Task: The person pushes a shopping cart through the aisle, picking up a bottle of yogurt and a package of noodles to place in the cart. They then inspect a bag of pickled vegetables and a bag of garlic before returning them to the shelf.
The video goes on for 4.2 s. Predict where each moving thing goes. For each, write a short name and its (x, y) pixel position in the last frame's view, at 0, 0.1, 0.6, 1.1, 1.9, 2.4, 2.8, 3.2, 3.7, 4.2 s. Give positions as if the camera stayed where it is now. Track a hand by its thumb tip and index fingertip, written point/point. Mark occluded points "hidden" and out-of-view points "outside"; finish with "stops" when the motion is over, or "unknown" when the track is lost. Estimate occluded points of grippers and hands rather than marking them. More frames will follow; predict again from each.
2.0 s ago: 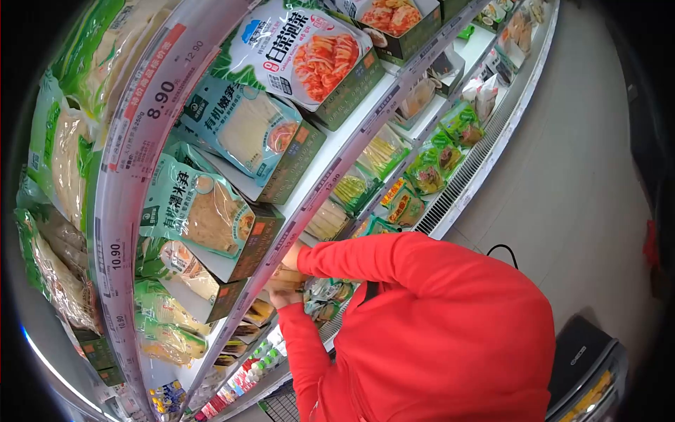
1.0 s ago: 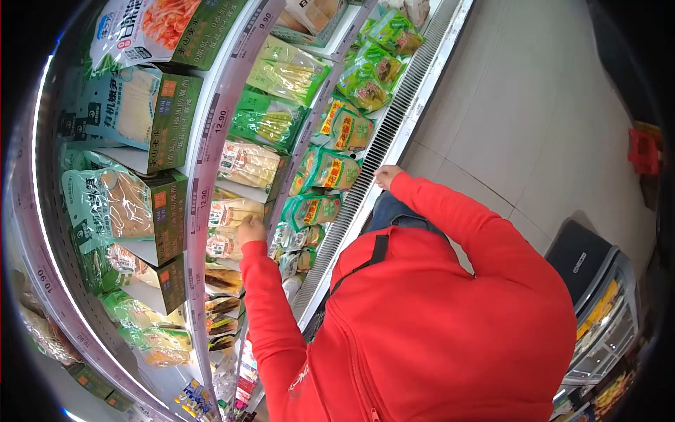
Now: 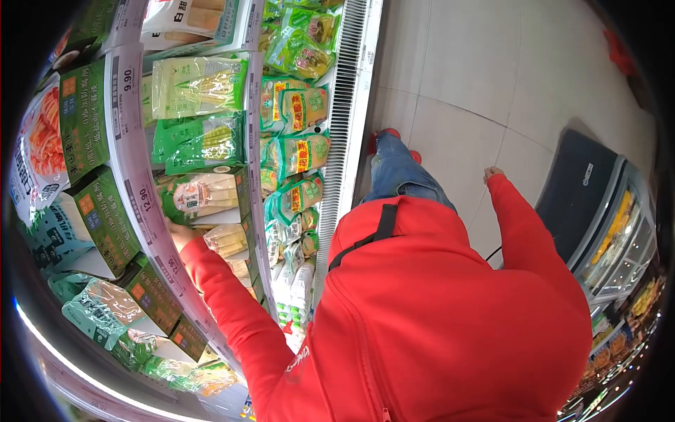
wire shopping cart with green corners: (300, 385) (300, 385) (300, 385) (300, 385) (300, 385) (300, 385) (366, 414) (379, 407) (372, 406) (359, 414)
clear and green pack of pale vegetables: (206, 195) (205, 197) (216, 206) (205, 206) (204, 215) (204, 215) (204, 215) (204, 215) (204, 215) hidden
left hand: (171, 220)/(166, 221) (181, 224)/(176, 222) (207, 237)/(201, 233) (183, 222)/(181, 227) (233, 272)/(210, 283) (394, 371)/(394, 378) (439, 350)/(444, 352) (425, 351)/(428, 353) (402, 359)/(403, 362) (395, 368)/(398, 370)
right hand: (484, 167)/(484, 171) (481, 167)/(481, 171) (467, 153)/(466, 156) (448, 166)/(448, 169) (407, 107)/(412, 110) (324, 259)/(325, 253) (349, 327)/(348, 330) (338, 340)/(340, 338) (333, 354)/(334, 351) (341, 370)/(339, 367)

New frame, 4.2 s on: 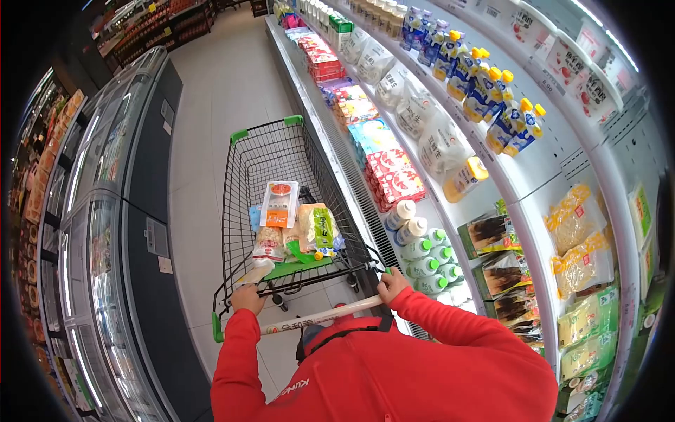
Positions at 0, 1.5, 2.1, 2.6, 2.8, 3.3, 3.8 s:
wire shopping cart with green corners: (287, 211) (245, 92) (244, 69) (240, 56) (240, 51) (242, 41) (243, 32)
left hand: (267, 295)/(257, 293) (232, 132)/(226, 133) (229, 97)/(223, 99) (224, 78)/(219, 78) (224, 72)/(219, 73) (228, 57)/(224, 58) (231, 45)/(227, 47)
right hand: (381, 284)/(383, 283) (307, 109)/(305, 99) (293, 82)/(293, 77) (284, 65)/(283, 63) (283, 61)/(283, 59) (280, 47)/(281, 47) (276, 36)/(277, 35)

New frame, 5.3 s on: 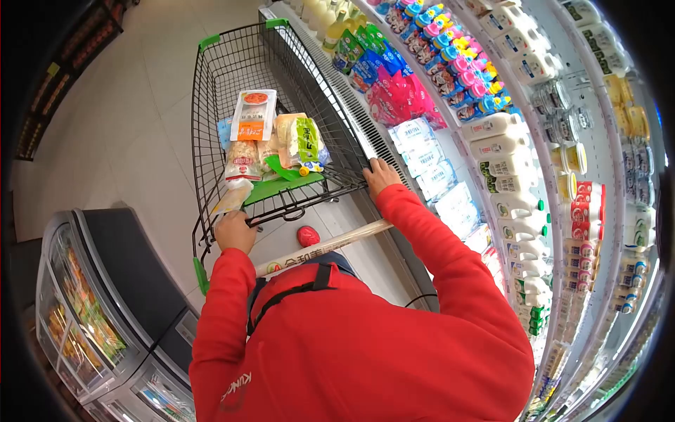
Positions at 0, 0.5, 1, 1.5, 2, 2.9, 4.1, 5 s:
wire shopping cart with green corners: (269, 127) (255, 128) (255, 129) (240, 141) (231, 150) (272, 147) (312, 135) (321, 143)
left hand: (257, 222)/(246, 222) (174, 222)/(175, 214) (139, 197)/(141, 194) (108, 165)/(111, 160) (102, 122)/(107, 115) (208, 21)/(212, 28) outside outside
right hand: (374, 183)/(367, 171) (293, 230)/(296, 224) (245, 251)/(247, 250) (167, 264)/(169, 262) (109, 240)/(111, 237) (163, 66)/(162, 77) (257, 29)/(250, 32) outside

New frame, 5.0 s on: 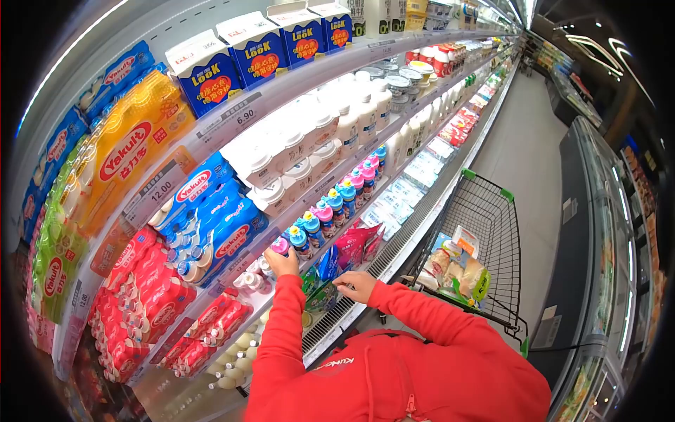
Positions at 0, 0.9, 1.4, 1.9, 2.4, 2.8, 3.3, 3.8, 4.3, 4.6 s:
pink and blue toy-topped yogurt bottle: (283, 251) (353, 287) (414, 276) (428, 279) (441, 273) (448, 273) (453, 292) (440, 293) (440, 293) (504, 184)
left hand: (290, 248)/(269, 243) (349, 281)/(348, 262) (426, 260)/(436, 254) (438, 266)/(450, 272) (455, 259)/(464, 264) (456, 259)/(461, 264) (465, 289)/(455, 286) (434, 307)/(435, 299) (429, 302)/(433, 298) (435, 302)/(438, 295)
right hand: (340, 288)/(336, 283) (378, 291)/(375, 266) (444, 281)/(440, 279) (472, 285)/(468, 273) (480, 281)/(479, 267) (474, 279)/(473, 268) (462, 295)/(458, 288) (455, 300)/(450, 293) (453, 295)/(451, 290) (485, 325)/(493, 311)

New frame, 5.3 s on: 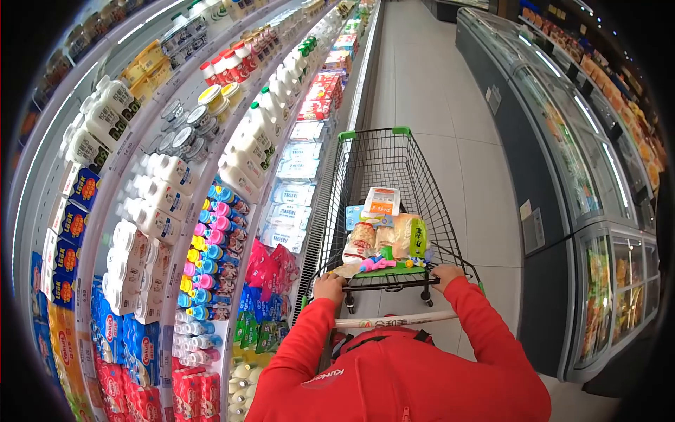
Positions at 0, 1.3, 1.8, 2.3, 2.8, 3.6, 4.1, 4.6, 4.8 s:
wire shopping cart with green corners: (386, 211) (388, 151) (388, 134) (385, 131) (381, 127) (390, 130) stops
white yogurt bottle with white cap: (170, 172) (170, 172) (170, 172) (170, 172) (170, 172) (169, 162) (182, 133) (310, 64) (374, 63)
left hand: (343, 290)/(343, 285) (353, 195)/(350, 191) (353, 164)/(350, 162) (350, 151)/(350, 149) (241, 148)/(222, 149) (188, 169)/(173, 178) (196, 152)/(175, 158) (303, 82)/(293, 80) (365, 86)/(359, 83)
right hand: (434, 284)/(435, 276) (428, 194)/(431, 189) (423, 166)/(426, 163) (419, 153)/(422, 150) (385, 131)/(381, 122) (185, 176)/(178, 154) (187, 159)/(187, 127) (302, 94)/(309, 66) (361, 98)/(369, 77)

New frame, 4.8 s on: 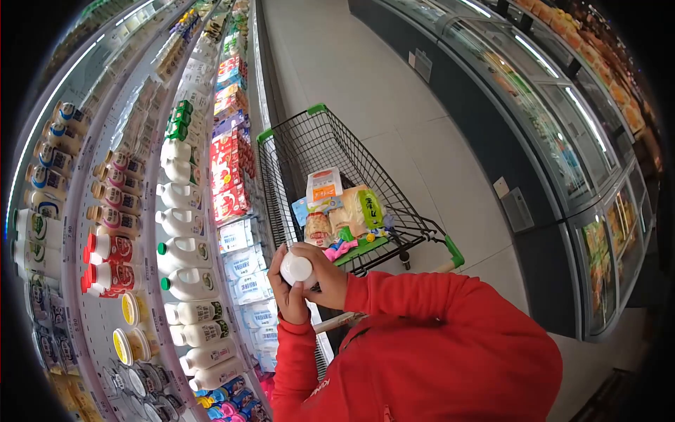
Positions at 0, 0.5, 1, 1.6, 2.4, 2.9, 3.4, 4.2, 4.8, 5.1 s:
wire shopping cart with green corners: (332, 192) (332, 192) (332, 192) (332, 192) (327, 181) (320, 168) (311, 149) (301, 116) (294, 97) (290, 84)
white yogurt bottle with white cap: (297, 270) (363, 224) (357, 245) (361, 234) (355, 175) stops
left hand: (298, 281)/(281, 253) (354, 217)/(360, 218) (353, 234)/(355, 229) (367, 235)/(363, 229) (344, 218)/(336, 220) (292, 230)/(291, 235) (282, 194)/(282, 200) (275, 145)/(274, 150) (268, 114)/(268, 119) (267, 98)/(267, 100)
right hand: (301, 291)/(295, 251) (360, 231)/(365, 208) (364, 252)/(359, 230) (365, 252)/(362, 245) (387, 231)/(390, 232) (375, 204)/(380, 205) (360, 166)/(366, 167) (339, 116)/(344, 118) (327, 89)/(331, 90) (320, 73)/(324, 74)

